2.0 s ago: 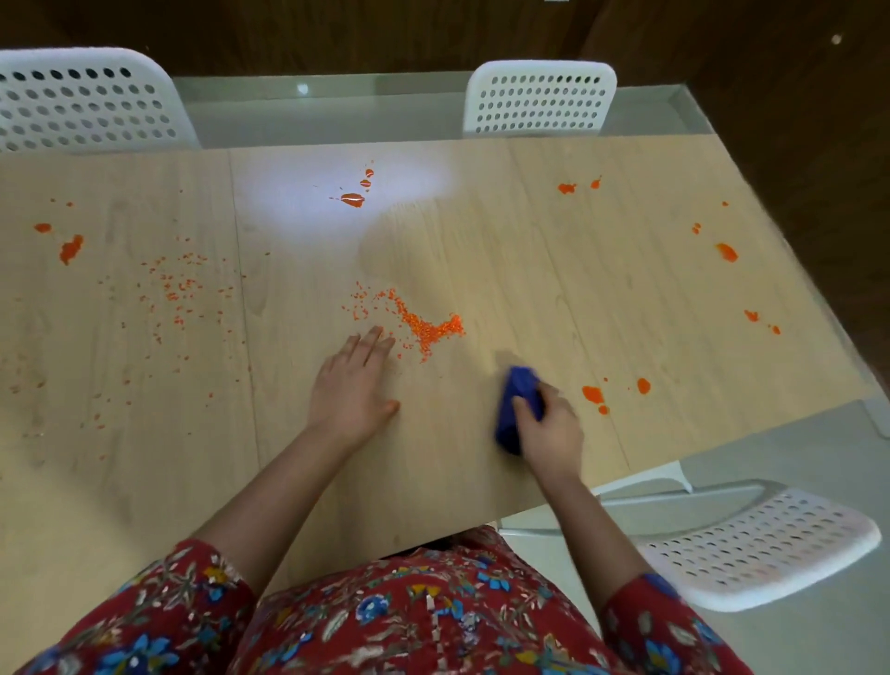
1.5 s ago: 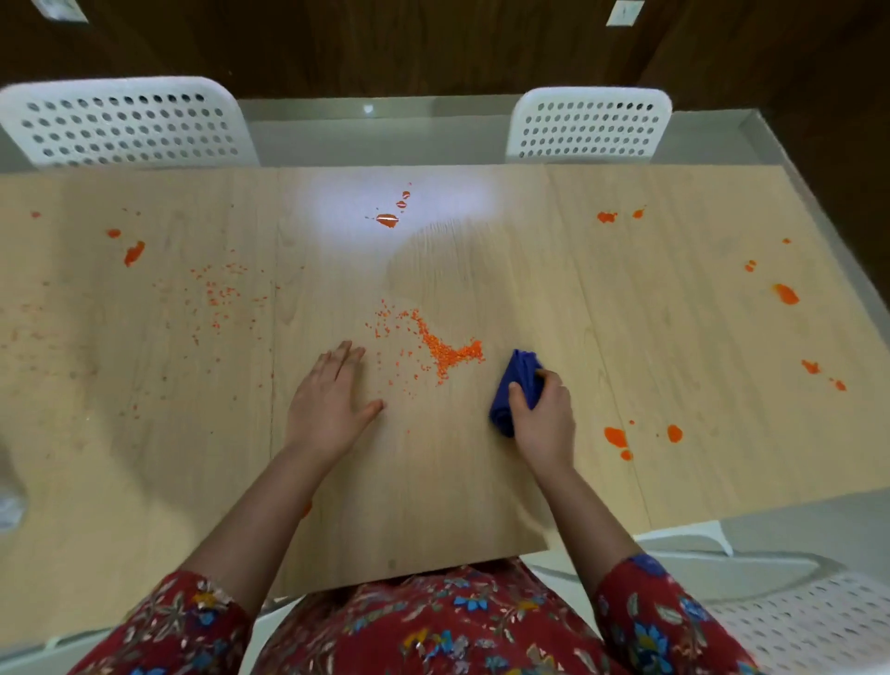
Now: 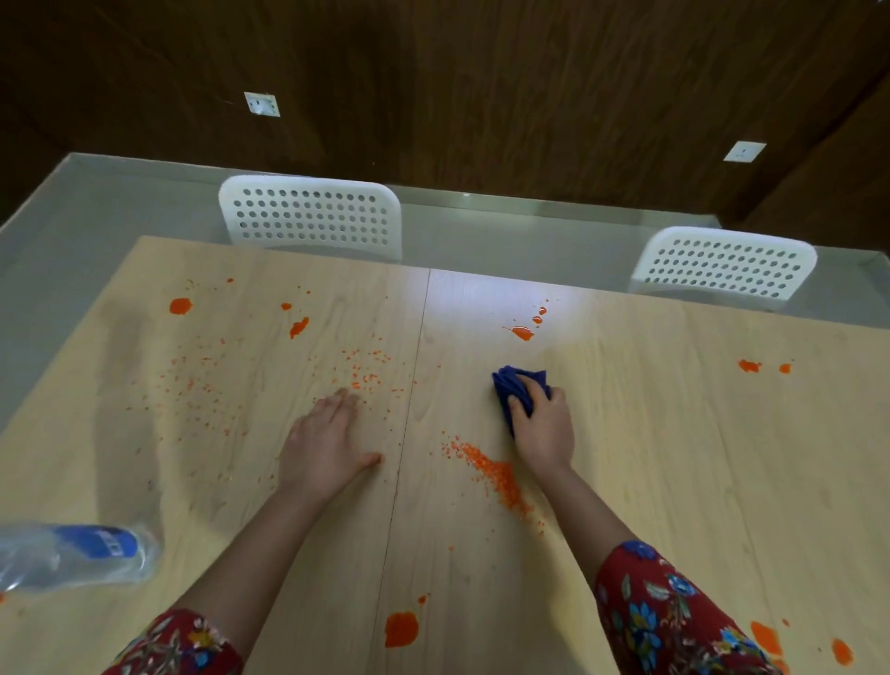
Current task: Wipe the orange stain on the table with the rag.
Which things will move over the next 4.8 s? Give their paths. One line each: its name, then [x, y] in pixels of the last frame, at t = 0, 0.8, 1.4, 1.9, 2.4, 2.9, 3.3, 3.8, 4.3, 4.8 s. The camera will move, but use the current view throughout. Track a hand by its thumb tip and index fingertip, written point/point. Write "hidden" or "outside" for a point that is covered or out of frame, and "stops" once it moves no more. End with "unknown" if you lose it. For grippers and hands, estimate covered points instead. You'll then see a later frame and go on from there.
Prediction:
blue rag: [519, 394] [411, 360] [368, 350] [370, 375] [413, 403] [596, 496] [424, 434] [549, 559] [553, 583] [450, 518]
pile of orange grains: [498, 476] [498, 476] [498, 476] [498, 476] [498, 476] [498, 476] [398, 460] [388, 457] stops
left hand: [383, 447]/[347, 384] [340, 411]/[316, 382] [332, 413]/[317, 383] [340, 490]/[315, 429] [351, 543]/[341, 452] [352, 552]/[340, 461] [352, 549]/[339, 460] [351, 551]/[339, 460] [350, 548]/[339, 464] [311, 605]/[306, 543]
right hand: [515, 392]/[523, 373] [414, 364]/[412, 341] [374, 358]/[361, 343] [370, 384]/[364, 364] [416, 410]/[412, 384] [586, 502]/[604, 483] [421, 439]/[431, 412] [542, 557]/[571, 536] [538, 582]/[566, 558] [465, 541]/[444, 513]

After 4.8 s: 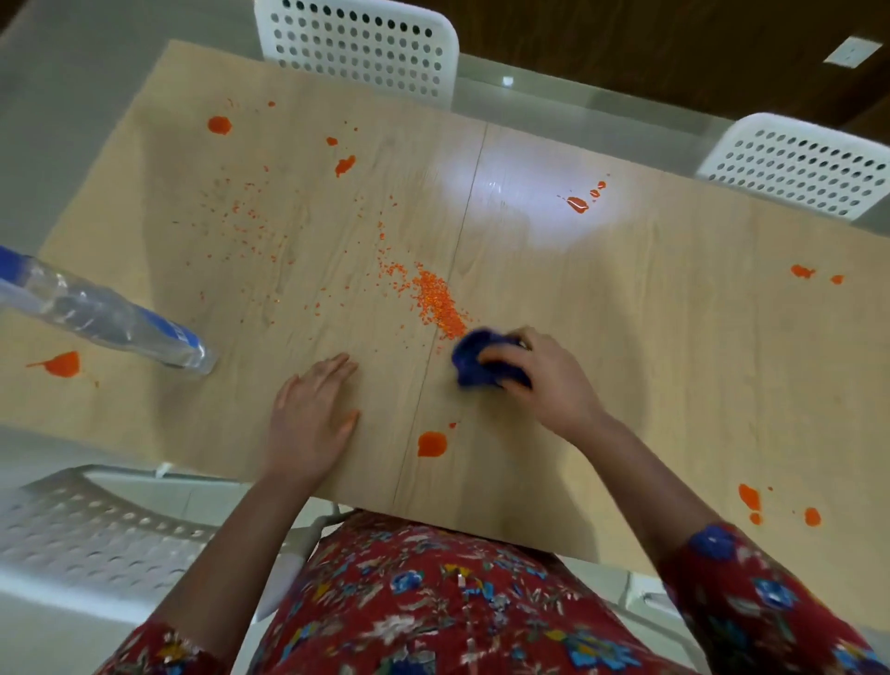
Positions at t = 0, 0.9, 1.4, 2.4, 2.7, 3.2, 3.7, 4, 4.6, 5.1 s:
blue rag: [488, 359] [369, 313] [325, 276] [368, 185] [441, 217] [514, 262] [447, 272] [383, 244] [431, 329] [427, 322]
pile of orange grains: [437, 302] [437, 302] [437, 302] [437, 302] [437, 302] [437, 302] [413, 290] [356, 275] [338, 282] [338, 282]
left hand: [353, 416]/[350, 365] [284, 421]/[260, 380] [296, 363]/[279, 327] [315, 293]/[302, 271] [316, 294]/[304, 273] [316, 295]/[306, 274] [317, 294]/[306, 274] [315, 292]/[303, 272] stops
right hand: [499, 380]/[483, 354] [386, 332]/[367, 309] [335, 287]/[321, 263] [374, 194]/[365, 175] [442, 220]/[437, 202] [512, 261]/[520, 237] [435, 280]/[454, 255] [379, 247]/[389, 220] [415, 326]/[448, 308] [413, 317]/[441, 301]

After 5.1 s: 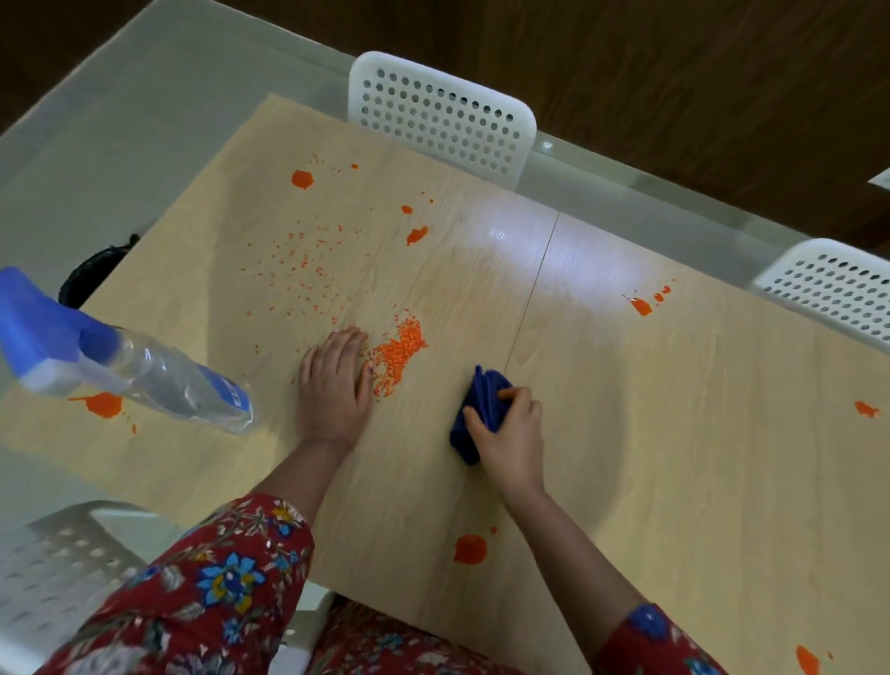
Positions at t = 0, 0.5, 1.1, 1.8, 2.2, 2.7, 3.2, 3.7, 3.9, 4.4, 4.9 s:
blue rag: [481, 412] [498, 323] [415, 287] [465, 362] [465, 408] [529, 421] [611, 442] [507, 414] [476, 357] [459, 254] [443, 335]
clear spray bottle with blue trigger: [146, 372] [146, 372] [146, 372] [146, 372] [148, 369] [245, 330] [587, 286] [597, 291] stops
left hand: [366, 362]/[359, 336] [365, 362]/[357, 336] [365, 362]/[356, 335] [330, 405]/[324, 379] [273, 393]/[179, 398] [305, 368]/[263, 355] [561, 340]/[545, 302] [403, 361]/[391, 326] [312, 371]/[299, 341] [289, 373]/[275, 345] [283, 370]/[275, 345]
right hand: [468, 406]/[498, 392] [488, 325]/[506, 306] [418, 295]/[408, 270] [463, 362]/[473, 339] [456, 416]/[469, 384] [527, 424]/[533, 394] [606, 443]/[617, 415] [500, 415]/[517, 382] [464, 356]/[489, 339] [456, 267]/[462, 244] [439, 340]/[444, 309]

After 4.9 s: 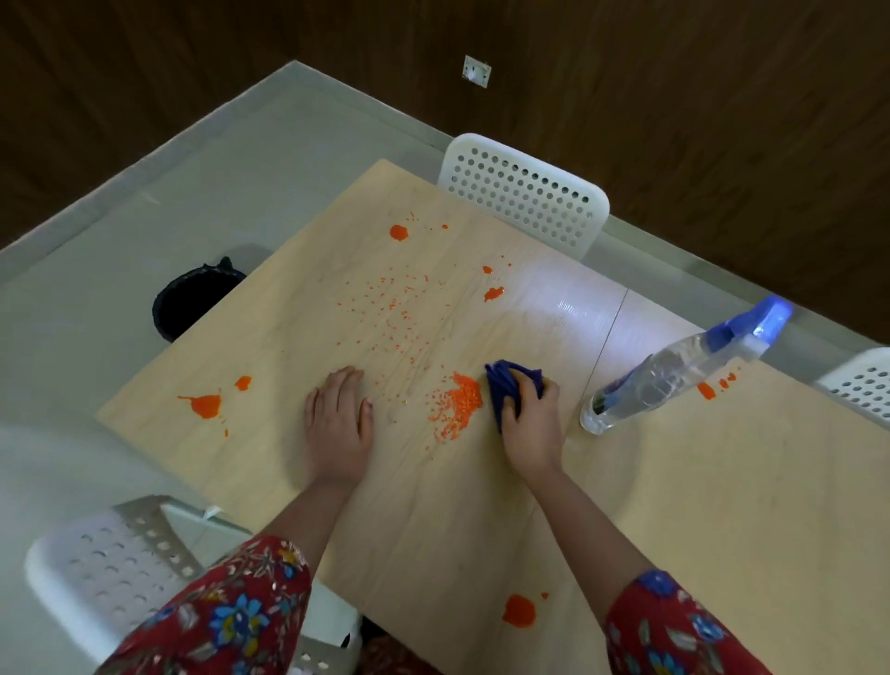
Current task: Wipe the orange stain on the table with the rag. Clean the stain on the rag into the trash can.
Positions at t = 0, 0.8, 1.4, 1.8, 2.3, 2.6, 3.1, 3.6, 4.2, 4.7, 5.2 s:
blue rag: [512, 390] [376, 382] [376, 335] [415, 425] [530, 402] [449, 339] [474, 424] [435, 430] [259, 355] [81, 267] [139, 224]
pile of orange grains: [460, 404] [460, 404] [460, 404] [460, 404] [460, 404] [424, 373] [410, 358] stops
left hand: [364, 400]/[358, 376] [259, 451]/[256, 426] [296, 388]/[293, 366] [325, 386]/[322, 370] [335, 389]/[321, 362] [334, 388]/[323, 364] [335, 386]/[323, 365] [340, 393]/[334, 372] [142, 286]/[155, 276] outside [56, 190]/[70, 194]
right hand: [508, 394]/[515, 366] [396, 415]/[371, 382] [383, 347]/[370, 316] [436, 436]/[411, 421] [520, 403]/[540, 378] [440, 341]/[457, 317] [456, 424]/[491, 405] [422, 424]/[459, 415] [257, 349]/[264, 348] [78, 261]/[89, 262] [133, 215]/[150, 225]

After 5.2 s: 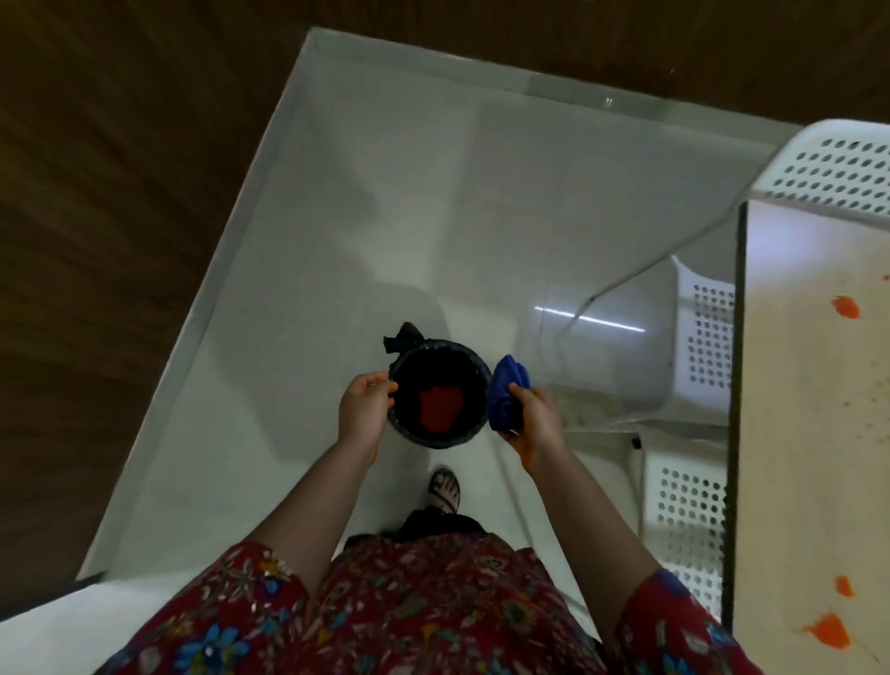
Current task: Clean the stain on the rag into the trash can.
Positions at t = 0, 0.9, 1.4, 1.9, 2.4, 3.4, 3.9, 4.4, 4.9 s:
blue rag: [509, 394] [482, 394] [612, 393] [875, 452] outside outside outside outside outside
trash can with black liner: [439, 392] [450, 381] [506, 367] [641, 377] [655, 392] [665, 383] [665, 382] [670, 386] [666, 396]
left hand: [386, 382]/[389, 376] [419, 379]/[405, 374] [463, 354]/[457, 346] [610, 367]/[582, 369] [637, 377]/[628, 383] [653, 372]/[644, 380] [649, 379]/[645, 383] [646, 381]/[648, 384] [650, 388]/[649, 396]
right hand: [507, 389]/[510, 386] [482, 390]/[483, 390] [619, 388]/[618, 385] outside outside outside outside outside outside

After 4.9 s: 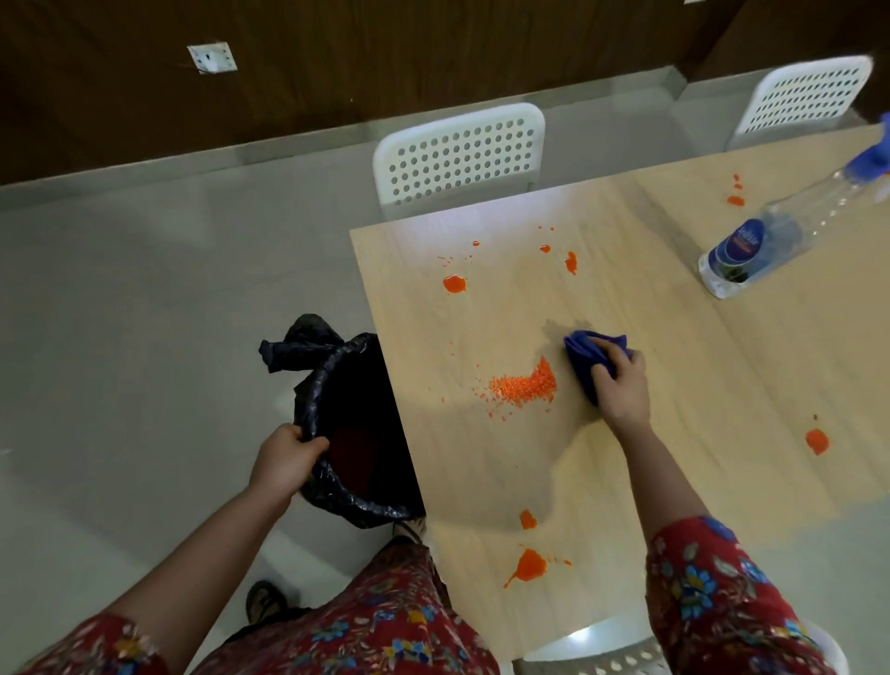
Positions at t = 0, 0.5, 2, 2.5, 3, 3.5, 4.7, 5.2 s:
blue rag: [594, 360] [593, 410] [524, 404] [458, 467] [472, 366] [482, 331] [479, 420] [570, 370]
left hand: [323, 442]/[317, 454] [325, 452]/[317, 467] [314, 447]/[305, 464] [312, 456]/[301, 471] [306, 450]/[294, 463] [304, 440]/[295, 455] [309, 451]/[301, 469] [315, 449]/[307, 465]
right hand: [592, 365]/[589, 344] [580, 419]/[603, 393] [514, 415]/[528, 384] [443, 469]/[478, 449] [464, 374]/[476, 345] [479, 340]/[484, 314] [473, 426]/[486, 405] [570, 371]/[583, 358]

